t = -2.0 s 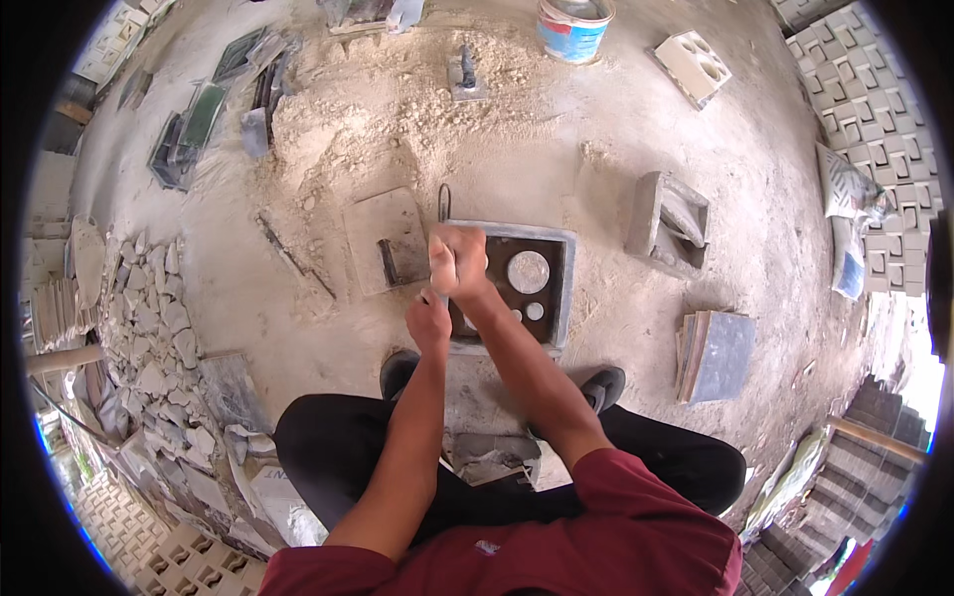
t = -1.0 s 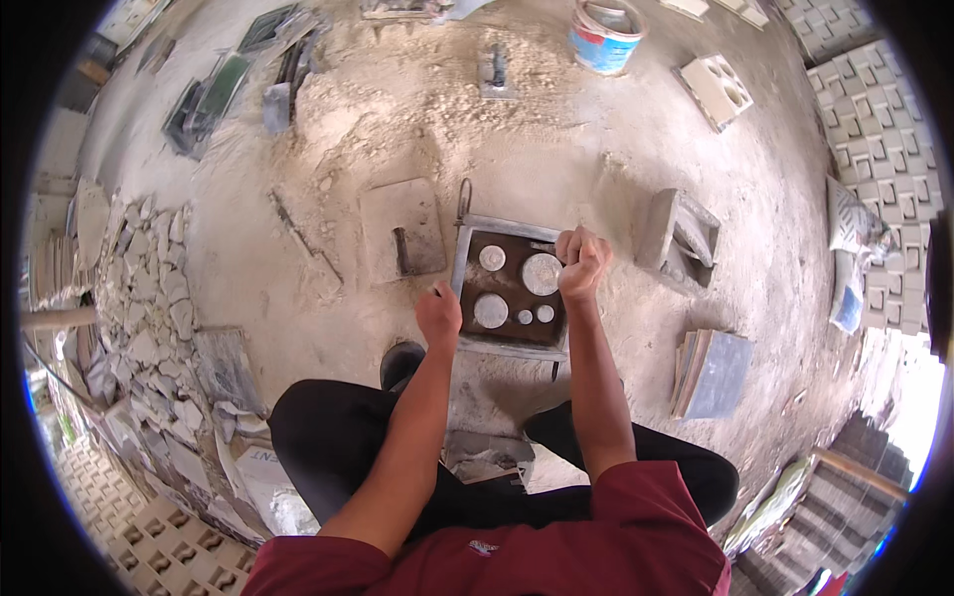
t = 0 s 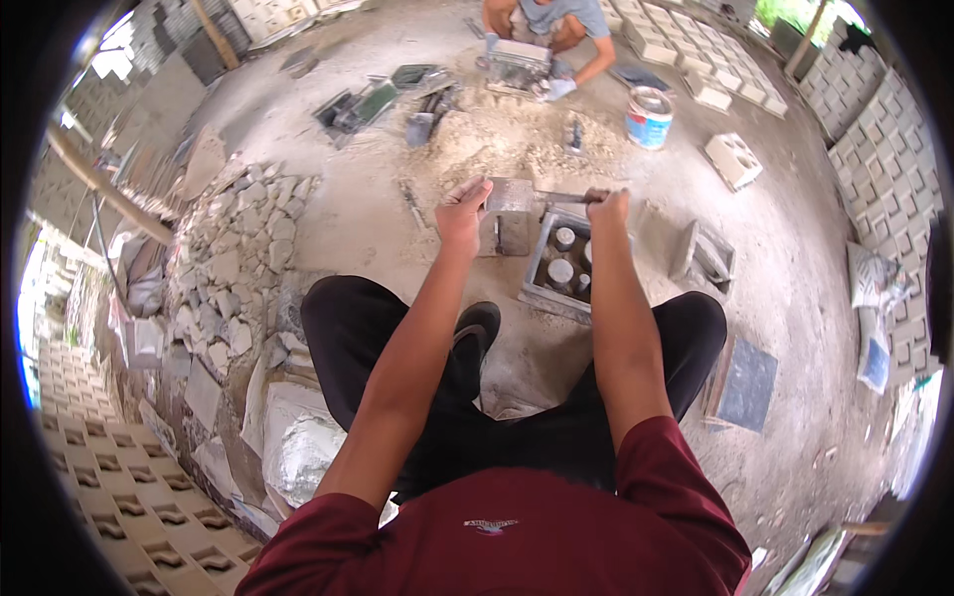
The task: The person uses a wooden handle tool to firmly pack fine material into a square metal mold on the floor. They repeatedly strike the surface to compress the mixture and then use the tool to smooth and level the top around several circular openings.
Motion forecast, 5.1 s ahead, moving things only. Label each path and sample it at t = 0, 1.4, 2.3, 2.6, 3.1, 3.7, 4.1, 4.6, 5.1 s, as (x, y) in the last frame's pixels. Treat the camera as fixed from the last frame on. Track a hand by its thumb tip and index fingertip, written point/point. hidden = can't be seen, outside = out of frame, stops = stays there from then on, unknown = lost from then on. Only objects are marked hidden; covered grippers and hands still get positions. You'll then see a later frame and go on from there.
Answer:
wooden-handled tamper with flat blade: (543, 197) (461, 279) (461, 279) (461, 279) (461, 279) (461, 279) (461, 279) (460, 273) (460, 266)
metal tamper with long flat handle: (413, 206) (413, 206) (409, 207) (440, 166) (510, 172) (559, 195) (565, 190) (462, 271) (438, 272)
left hand: (487, 187)/(484, 179) (399, 258)/(401, 264) (369, 232)/(378, 230) (420, 198)/(434, 201) (456, 200)/(459, 205) (493, 196)/(488, 185) (497, 196)/(491, 195) (447, 255)/(457, 255) (414, 252)/(437, 255)
right hand: (624, 187)/(611, 190) (441, 277)/(445, 266) (402, 200)/(408, 206) (431, 153)/(432, 159) (523, 147)/(526, 146) (633, 179)/(624, 187) (627, 164)/(620, 181) (467, 285)/(463, 279) (463, 287)/(473, 281)

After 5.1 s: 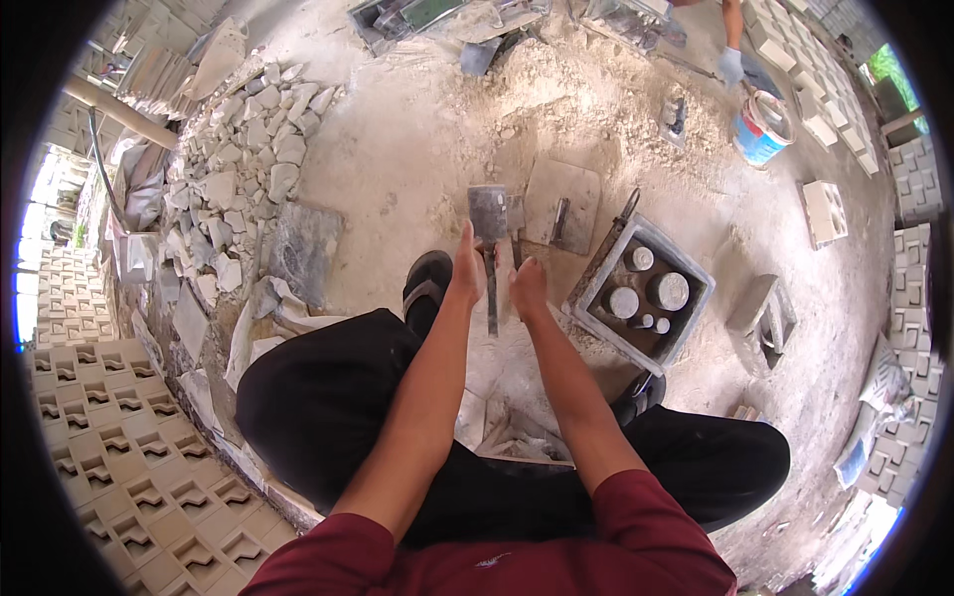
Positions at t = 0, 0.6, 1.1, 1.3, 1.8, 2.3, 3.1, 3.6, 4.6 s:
wooden-handled tamper with flat blade: (516, 241) (573, 209) (599, 212) (613, 214) (598, 209) (599, 219) (584, 237) (602, 227) (630, 229)
metal tamper with long flat handle: (489, 253) (518, 196) (600, 278) (634, 290) (596, 273) (544, 279) (530, 295) (537, 322) (514, 305)
left hand: (464, 222)/(494, 233) (479, 171)/(518, 149) (547, 240)/(595, 151) (583, 270)/(613, 168) (564, 241)/(593, 154) (567, 189)/(567, 157) (574, 201)/(576, 161) (563, 242)/(585, 156) (591, 302)/(587, 158)
right hand: (513, 269)/(527, 263) (570, 236)/(571, 220) (589, 253)/(587, 226) (590, 253)/(585, 227) (588, 245)/(590, 220) (602, 246)/(603, 230) (590, 251)/(589, 235) (596, 256)/(586, 241) (641, 251)/(651, 231)

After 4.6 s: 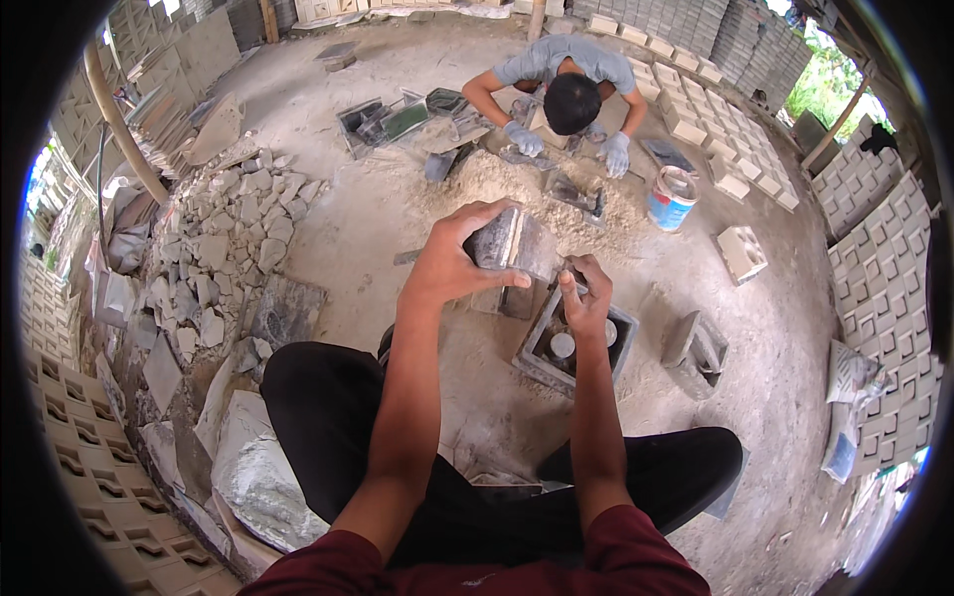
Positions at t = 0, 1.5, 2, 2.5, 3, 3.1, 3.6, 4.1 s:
wooden-handled tamper with flat blade: (552, 262) (470, 296) (477, 325) (479, 332) (469, 303) (502, 291) (585, 244) (644, 291)
metal tamper with long flat handle: (484, 243) (459, 312) (453, 351) (454, 340) (433, 342) (452, 320) stops
left hand: (525, 285)/(515, 206) (414, 257)/(426, 252) (454, 331)/(452, 326) (457, 327)/(447, 318) (450, 305)/(440, 297) (478, 300)/(469, 276) (589, 276)/(580, 262) (597, 280)/(586, 276)
right hand: (559, 273)/(567, 263) (477, 312)/(490, 322) (472, 348)/(481, 356) (485, 359)/(497, 352) (480, 319)/(485, 314) (497, 306)/(505, 300) (645, 239)/(612, 243) (687, 247)/(680, 273)

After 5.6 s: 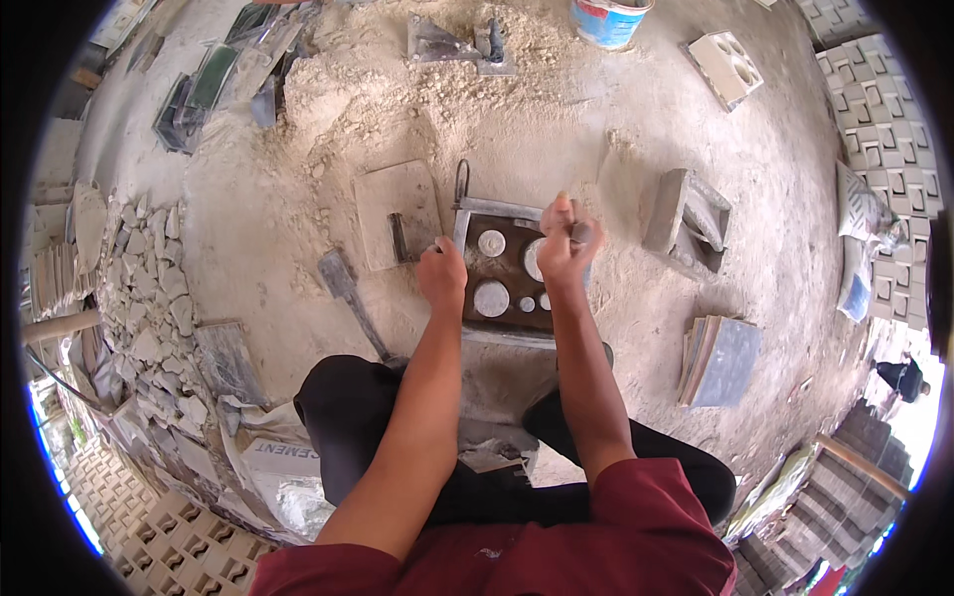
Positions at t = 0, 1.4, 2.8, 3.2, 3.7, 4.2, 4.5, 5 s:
wooden-handled tamper with flat blade: (574, 234) (554, 234) (514, 217) (561, 236) (589, 244) (577, 241) (562, 233) (536, 247)
right hand: (563, 194)/(557, 229) (538, 198)/(543, 233) (501, 194)/(506, 224) (553, 204)/(547, 234) (603, 220)/(593, 245) (603, 212)/(589, 241) (576, 202)/(572, 235) (543, 226)/(542, 258)

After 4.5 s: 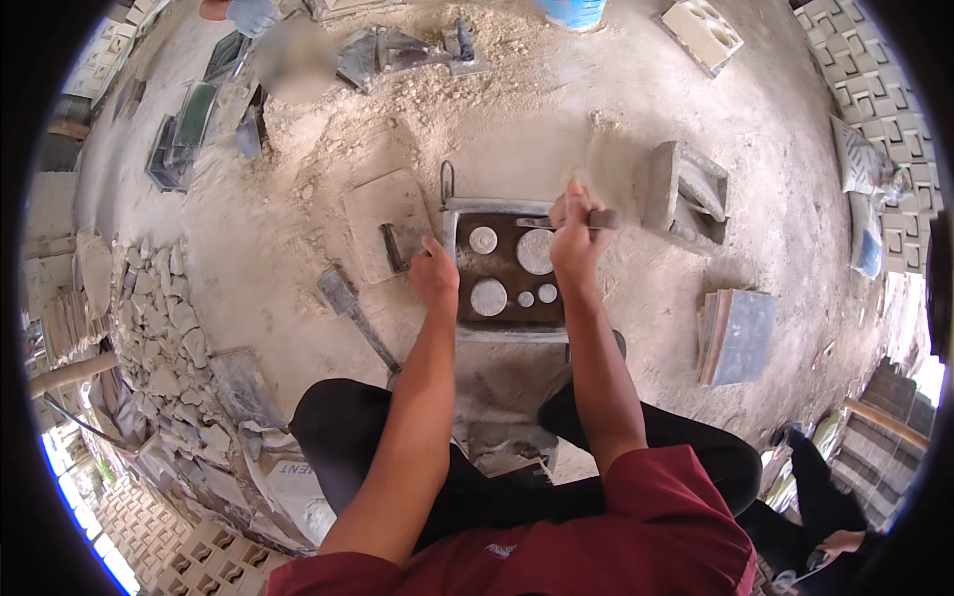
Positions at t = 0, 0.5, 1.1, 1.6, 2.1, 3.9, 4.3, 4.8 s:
wooden-handled tamper with flat blade: (558, 222) (532, 239) (527, 227) (515, 211) (547, 212) (528, 229) (556, 231) (573, 233)
right hand: (568, 188)/(569, 222) (536, 217)/(540, 250) (508, 194)/(516, 228) (489, 184)/(496, 214) (536, 172)/(536, 204) (578, 224)/(565, 249) (623, 224)/(590, 245) (626, 232)/(615, 258)

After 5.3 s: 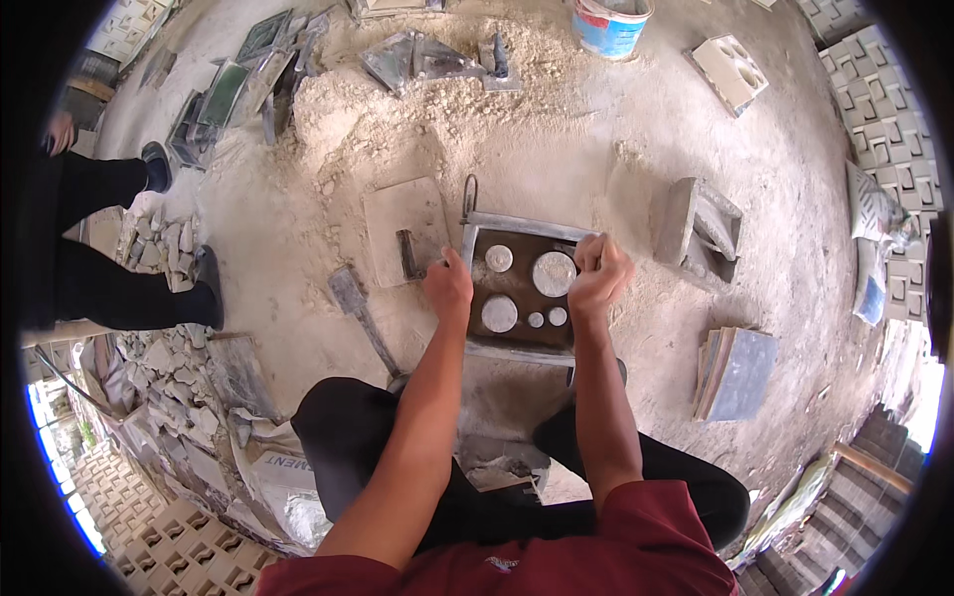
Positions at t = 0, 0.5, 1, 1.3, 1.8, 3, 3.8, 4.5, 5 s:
wooden-handled tamper with flat blade: (572, 250) (527, 241) (559, 245) (577, 248) (574, 244) (548, 241) (508, 233) (532, 238) (573, 248)
right hand: (617, 245)/(601, 272) (564, 225)/(553, 252) (587, 218)/(574, 246) (628, 225)/(613, 252) (620, 209)/(606, 237) (603, 220)/(591, 248) (556, 197)/(543, 227) (563, 190)/(561, 223) (622, 229)/(615, 259)

